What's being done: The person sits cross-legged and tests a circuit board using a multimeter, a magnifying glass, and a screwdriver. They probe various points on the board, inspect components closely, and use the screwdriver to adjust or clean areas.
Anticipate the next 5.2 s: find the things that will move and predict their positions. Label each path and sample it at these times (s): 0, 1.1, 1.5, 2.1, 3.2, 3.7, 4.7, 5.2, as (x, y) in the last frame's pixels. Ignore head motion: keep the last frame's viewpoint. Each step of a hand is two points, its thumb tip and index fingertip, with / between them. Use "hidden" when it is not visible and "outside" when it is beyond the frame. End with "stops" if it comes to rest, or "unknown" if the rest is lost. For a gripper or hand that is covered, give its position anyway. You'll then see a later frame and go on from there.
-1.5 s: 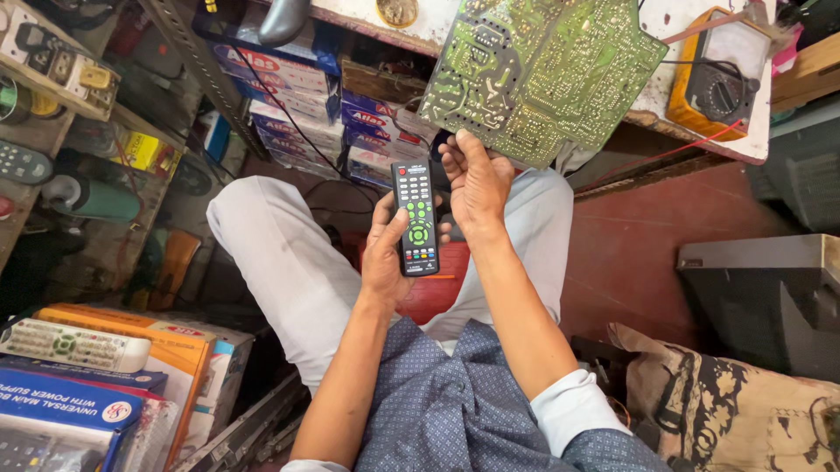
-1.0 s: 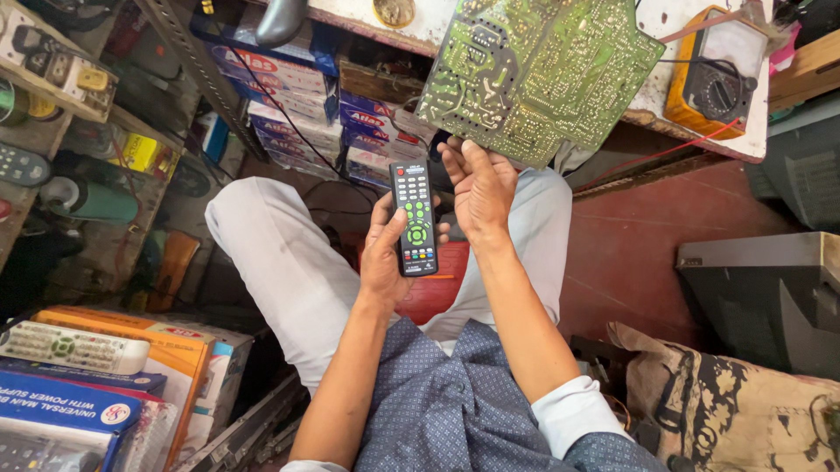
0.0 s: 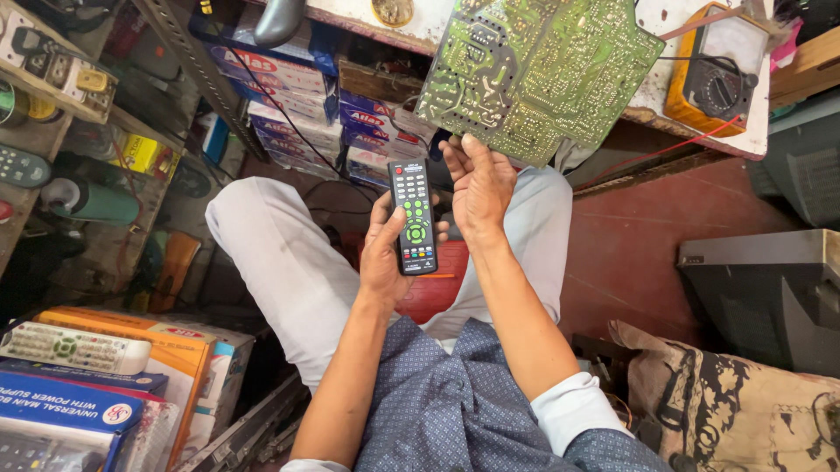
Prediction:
black remote control with green buttons: (413, 218) (426, 225) (424, 235) (430, 234) (424, 236) (421, 238) (416, 238) (414, 237)
left hand: (399, 210)/(405, 186) (417, 221)/(422, 200) (418, 226)/(432, 216) (434, 228)/(434, 213) (430, 227)/(431, 217) (428, 228)/(430, 218) (419, 227)/(422, 220) (416, 226)/(421, 219)
right hand: (470, 132)/(466, 127) (473, 131)/(468, 126) (471, 132)/(467, 127) (470, 132)/(466, 124) (471, 141)/(463, 135) (474, 136)/(468, 131) (499, 181)/(488, 175) (501, 185)/(490, 178)

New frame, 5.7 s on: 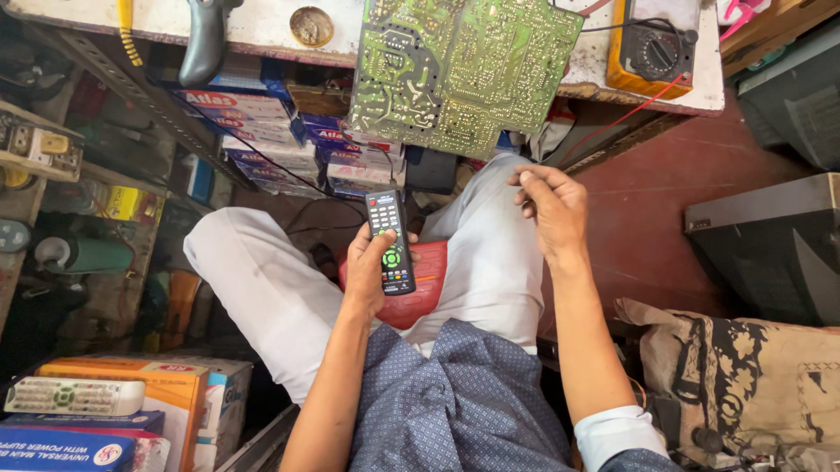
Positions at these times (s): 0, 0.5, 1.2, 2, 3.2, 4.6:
left hand: (391, 232)/(396, 225) (387, 236)/(391, 225) (385, 227)/(389, 219) (398, 231)/(399, 219) (406, 235)/(406, 225) (378, 206)/(398, 206)
right hand: (527, 176)/(519, 170) (550, 172)/(544, 165) (466, 181)/(459, 179) (439, 180)/(432, 175) (459, 179)/(453, 172) (545, 237)/(550, 240)

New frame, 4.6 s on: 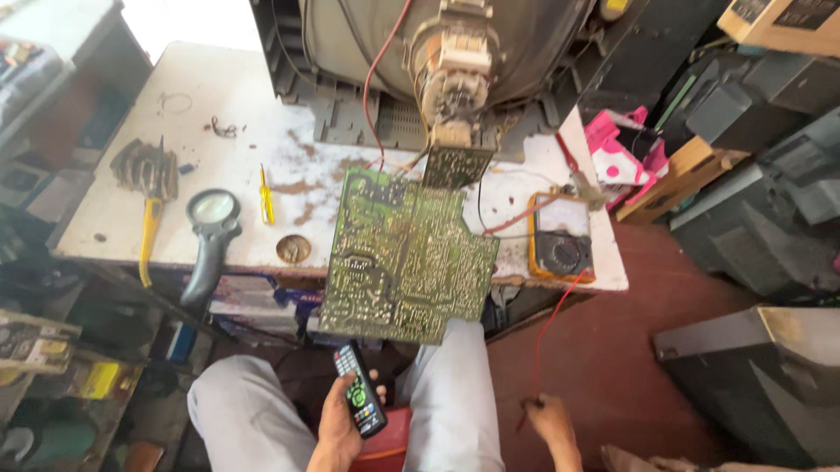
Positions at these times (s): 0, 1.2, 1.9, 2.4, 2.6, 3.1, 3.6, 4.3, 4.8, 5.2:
black remote control with green buttons: (358, 389) (337, 394) (268, 432) (365, 359) (438, 331) (490, 305) (496, 315) (489, 320) (468, 319) (458, 325)
red multimeter probe with lead: (528, 413) (546, 331) (548, 267) (448, 351) (473, 358) (516, 337) (524, 347) (519, 351) (503, 348) (493, 353)
left hand: (352, 368)/(372, 366) (330, 369)/(347, 366) (255, 411)/(272, 406) (363, 366)/(364, 335) (444, 341)/(437, 301) (509, 121)/(468, 128) (485, 144)/(447, 141) (374, 146)/(413, 133) (383, 153)/(414, 134) (374, 160)/(412, 136)
right hand: (515, 388)/(521, 390) (566, 338)/(562, 340) (556, 278)/(554, 276) (420, 392)/(427, 330) (434, 368)/(436, 323) (481, 335)/(485, 310) (489, 344)/(493, 317) (482, 353)/(495, 315) (466, 353)/(475, 318) (456, 359)/(467, 323)

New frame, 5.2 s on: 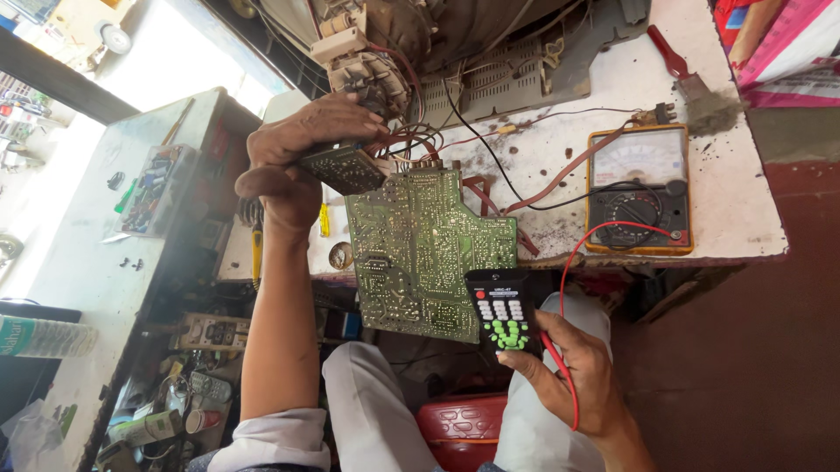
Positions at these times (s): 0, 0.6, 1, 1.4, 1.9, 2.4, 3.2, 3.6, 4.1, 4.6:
black remote control with green buttons: (504, 319) (491, 321) (477, 326) (463, 327) (465, 331) (422, 364) (453, 397) (460, 382) (464, 377) (466, 378)
red multimeter probe with lead: (553, 351) (542, 352) (525, 339) (509, 337) (513, 342) (462, 357) (525, 293) (707, 291) (543, 317) (549, 319)
left hand: (241, 197)/(366, 133) (244, 194)/(368, 124) (246, 186)/(369, 125) (241, 187)/(362, 127) (206, 196)/(304, 88) (432, 377)/(437, 342) (449, 394)/(456, 389) (455, 367)/(468, 367) (456, 363)/(473, 363) (460, 365)/(475, 365)
right hand: (501, 358)/(517, 315) (493, 363)/(505, 315) (487, 369)/(506, 318) (475, 368)/(494, 320) (479, 372)/(499, 325) (444, 397)/(439, 346) (520, 286)/(524, 278) (702, 274)/(712, 270) (542, 318)/(543, 309) (544, 313)/(550, 317)

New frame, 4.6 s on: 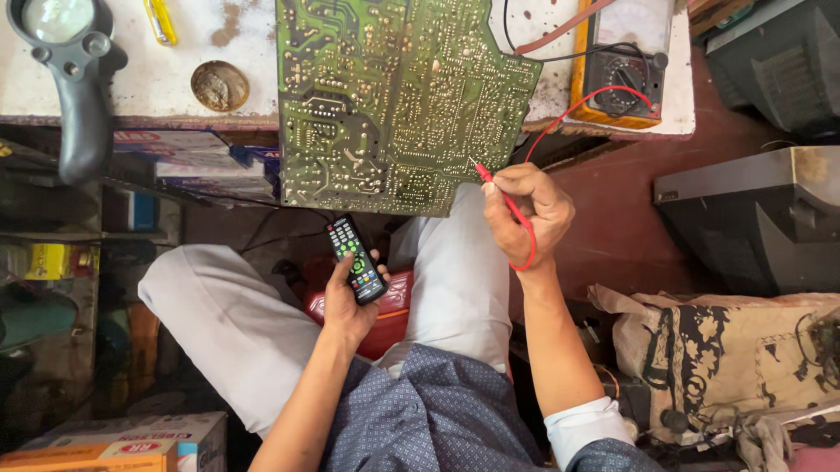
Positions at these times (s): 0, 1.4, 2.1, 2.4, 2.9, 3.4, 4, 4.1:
red multimeter probe with lead: (497, 190) (483, 122) (454, 96) stops
right hand: (490, 184)/(502, 188) (480, 126)/(486, 110) (449, 97)/(461, 94) stops

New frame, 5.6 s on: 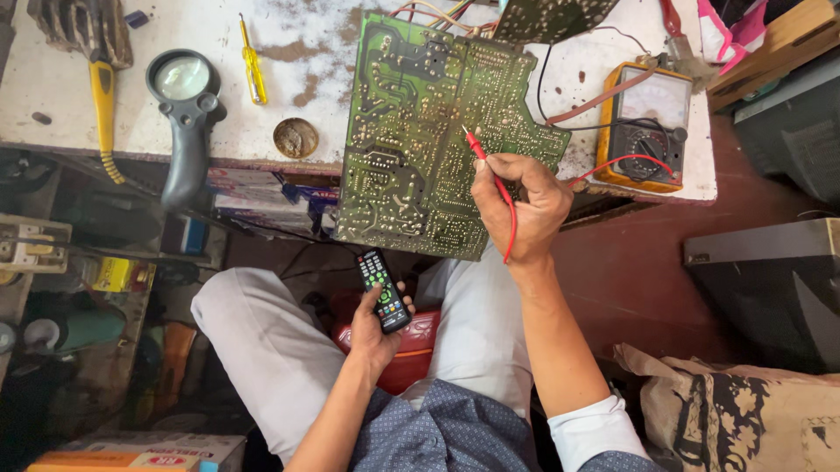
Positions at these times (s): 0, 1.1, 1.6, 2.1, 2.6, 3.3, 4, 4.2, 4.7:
black remote control with green buttons: (383, 291) (336, 304) hidden hidden hidden hidden hidden hidden hidden
red multimeter probe with lead: (486, 163) (510, 149) (518, 130) (510, 146) (494, 155) (505, 159) stops
dark grey magnifying glass: (186, 122) (186, 122) (186, 122) (186, 122) (188, 114) (421, 206) (472, 195) (469, 197) (468, 200)
left hand: (377, 278)/(388, 276) (348, 301)/(340, 297) unknown
right hand: (482, 165)/(493, 166) (507, 150)/(511, 147) (516, 130)/(523, 133) (506, 148)/(516, 148) (488, 154)/(498, 156) (507, 165)/(516, 167) (500, 168)/(512, 167) (498, 169)/(510, 169) (494, 166)/(505, 166)

